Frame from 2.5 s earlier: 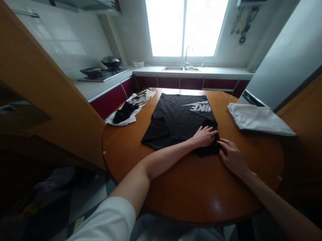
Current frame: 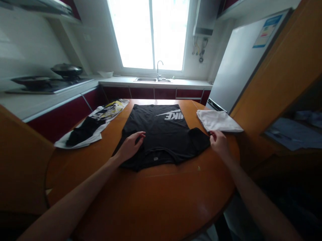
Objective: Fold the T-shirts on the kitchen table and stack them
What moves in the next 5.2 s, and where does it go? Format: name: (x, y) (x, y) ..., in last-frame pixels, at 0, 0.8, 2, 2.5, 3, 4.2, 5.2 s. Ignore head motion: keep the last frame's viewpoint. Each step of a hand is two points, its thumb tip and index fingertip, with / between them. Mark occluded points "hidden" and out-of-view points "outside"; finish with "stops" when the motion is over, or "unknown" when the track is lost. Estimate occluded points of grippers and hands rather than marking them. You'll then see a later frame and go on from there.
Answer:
left hand: (143, 138)/(145, 133) (143, 142)/(147, 139) (141, 139)/(145, 138) (141, 140)/(145, 139) (141, 140)/(145, 139) (131, 137)/(135, 135) (124, 135)/(128, 131)
right hand: (211, 135)/(208, 131) (193, 130)/(193, 125) (192, 126)/(193, 126) (183, 133)/(178, 131) (179, 137)/(179, 130) (180, 133)/(181, 127) (179, 133)/(180, 127)

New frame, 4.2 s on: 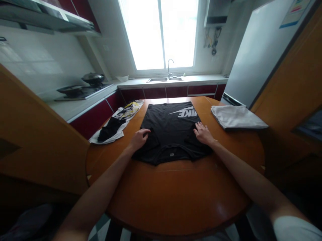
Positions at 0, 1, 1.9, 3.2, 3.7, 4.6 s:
left hand: (148, 134)/(151, 132) (142, 131)/(145, 128) (155, 135)/(152, 127) (161, 145)/(165, 144) (150, 166)/(153, 162) (134, 157)/(147, 150)
right hand: (194, 129)/(195, 124) (193, 130)/(194, 124) (195, 129)/(197, 123) (194, 128)/(192, 124) (196, 154)/(194, 155) (211, 152)/(202, 148)

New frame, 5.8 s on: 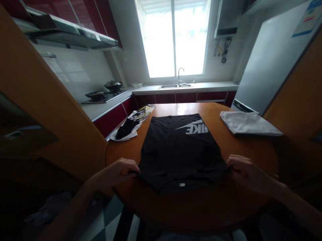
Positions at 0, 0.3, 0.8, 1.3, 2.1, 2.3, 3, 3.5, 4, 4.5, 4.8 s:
black Nike T-shirt: (181, 151) (179, 143) (179, 139) (180, 139) (178, 138) stops
left hand: (138, 174)/(140, 176) (142, 151)/(143, 150) (147, 143)/(147, 142) (150, 138)/(150, 138) (168, 146)/(166, 137) (167, 147)/(165, 138) (167, 143)/(167, 135) (159, 139)/(158, 132) (168, 144)/(168, 136) (172, 148)/(172, 140) (153, 145)/(155, 142)
right hand: (232, 170)/(230, 172) (216, 142)/(215, 143) (204, 133)/(204, 133) (202, 131)/(202, 132) (194, 140)/(194, 133) (194, 141)/(196, 134) (197, 138)/(196, 133) (204, 132)/(203, 126) (195, 139)/(193, 131) (191, 145)/(189, 138) (203, 140)/(200, 135)

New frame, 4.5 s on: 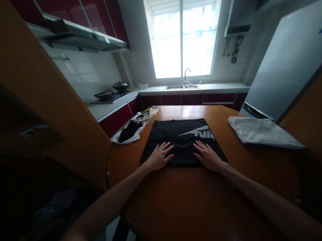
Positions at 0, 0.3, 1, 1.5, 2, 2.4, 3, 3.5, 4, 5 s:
black Nike T-shirt: (183, 143) (182, 143) (180, 144) (181, 153) (181, 157) (182, 153) stops
left hand: (174, 155)/(174, 146) (154, 152)/(156, 148) (141, 165)/(146, 165) (128, 167)/(131, 167) (142, 140)/(143, 140) (148, 137)/(149, 139) (159, 140)/(160, 135) (172, 147)/(171, 139) (183, 149)/(181, 141) (182, 145)/(180, 138)
right hand: (194, 154)/(193, 144) (209, 149)/(204, 142) (223, 163)/(220, 163) (238, 169)/(235, 169) (216, 135)/(214, 135) (210, 133)/(209, 135) (205, 136)/(204, 133) (201, 144)/(202, 136) (189, 144)/(191, 136) (199, 139)/(203, 132)

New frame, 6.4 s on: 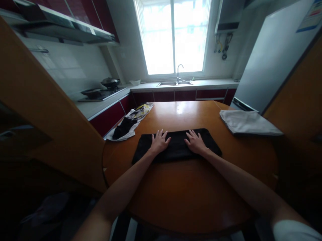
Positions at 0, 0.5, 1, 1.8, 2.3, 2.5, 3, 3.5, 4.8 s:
black Nike T-shirt: (177, 145) (174, 146) (178, 146) (179, 146) (180, 146) (181, 145) (190, 143) (191, 140) (197, 141)
left hand: (171, 138)/(167, 132) (166, 134)/(165, 128) (182, 146)/(182, 138) (132, 149)/(132, 148) (144, 149)/(142, 149) (145, 143)/(145, 142) (188, 141)/(187, 132) (172, 134)/(175, 132) (189, 150)/(192, 141)
right hand: (185, 139)/(186, 133) (194, 130)/(194, 124) (209, 132)/(213, 134) (153, 153)/(152, 146) (153, 147)/(151, 143) (164, 139)/(162, 141) (179, 128)/(180, 134) (193, 127)/(192, 126) (208, 138)/(206, 129)

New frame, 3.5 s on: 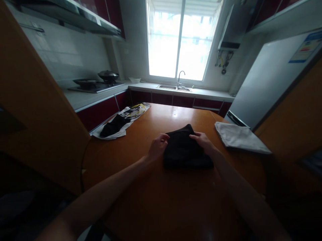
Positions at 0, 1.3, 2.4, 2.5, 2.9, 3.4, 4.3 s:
left hand: (166, 141)/(170, 139) (181, 159)/(185, 150) (182, 143)/(184, 136) (184, 152)/(187, 144) (175, 163)/(185, 160) (167, 167)/(183, 160) (191, 154)/(191, 144)
right hand: (189, 136)/(187, 135) (202, 149)/(200, 139) (191, 142)/(194, 136) stops

